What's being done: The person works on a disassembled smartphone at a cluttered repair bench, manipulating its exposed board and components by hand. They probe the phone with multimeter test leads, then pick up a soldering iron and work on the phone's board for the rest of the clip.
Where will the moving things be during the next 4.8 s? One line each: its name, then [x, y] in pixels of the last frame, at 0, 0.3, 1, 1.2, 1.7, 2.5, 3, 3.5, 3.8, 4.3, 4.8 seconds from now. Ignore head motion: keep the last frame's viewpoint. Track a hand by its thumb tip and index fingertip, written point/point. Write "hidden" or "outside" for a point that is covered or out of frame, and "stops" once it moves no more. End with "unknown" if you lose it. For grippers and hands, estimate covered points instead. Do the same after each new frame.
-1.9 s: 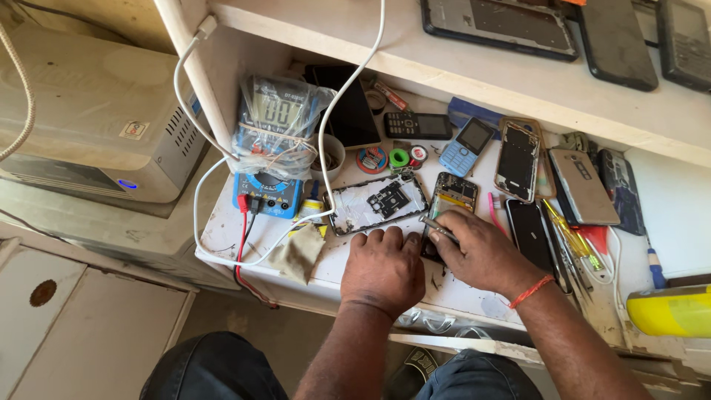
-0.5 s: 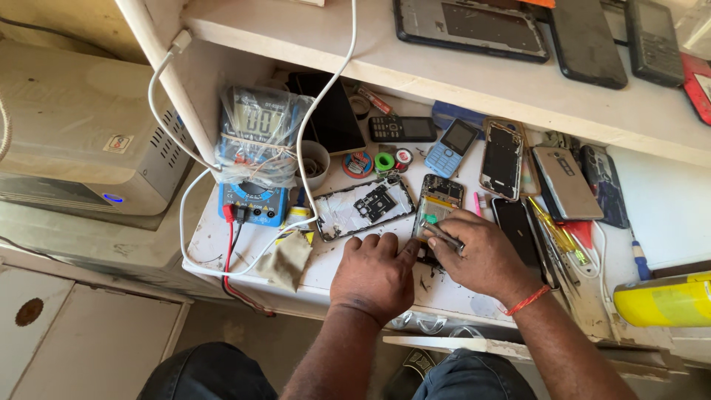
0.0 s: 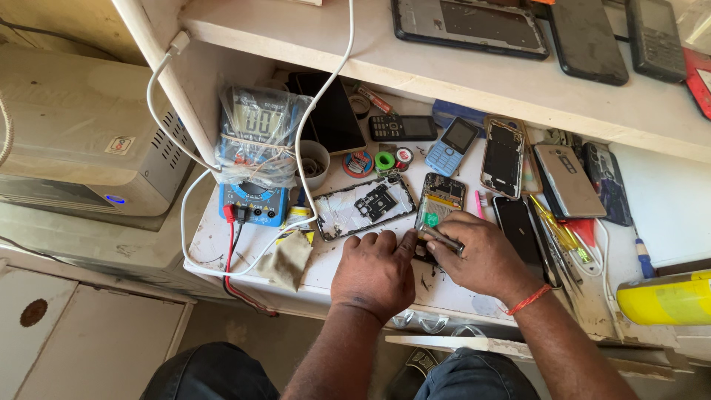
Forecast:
slim metal screwdriver: [441, 238] [438, 250] [440, 244] [433, 241] [427, 226] [420, 231] [410, 232] [417, 214] [420, 214] [427, 211] [428, 213]
left hand: [402, 264]/[411, 231] [400, 262]/[407, 233] [400, 262]/[405, 240] [400, 264]/[403, 240] [400, 264]/[404, 242] [401, 264]/[403, 245] [399, 266]/[401, 251] [401, 263]/[407, 243] [401, 264]/[404, 249] [402, 264]/[407, 246] [402, 264]/[406, 243]
right hand: [430, 246]/[435, 237] [429, 258]/[427, 248] [427, 252]/[433, 242] [425, 250]/[431, 244] [422, 233]/[429, 227] [420, 241]/[417, 230] [425, 242]/[411, 232] [418, 236]/[419, 227] [419, 240]/[424, 232] stops

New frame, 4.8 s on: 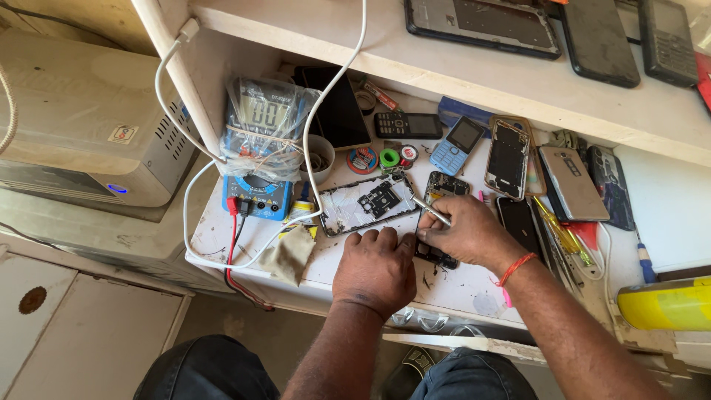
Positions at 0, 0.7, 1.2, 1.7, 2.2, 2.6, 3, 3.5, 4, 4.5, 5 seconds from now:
slim metal screwdriver: [431, 211] [495, 219] [471, 226] [465, 226] [465, 226] [462, 226] [457, 225] [447, 215] [446, 220] [440, 221] [439, 221]
right hand: [422, 235]/[426, 231] [488, 220]/[514, 198] [462, 229]/[501, 200] [454, 230]/[495, 201] [453, 230]/[494, 201] [450, 230]/[491, 201] [437, 227]/[471, 195] [439, 218]/[445, 197] [434, 230]/[447, 212] [427, 224]/[430, 207] [436, 232]/[434, 205]

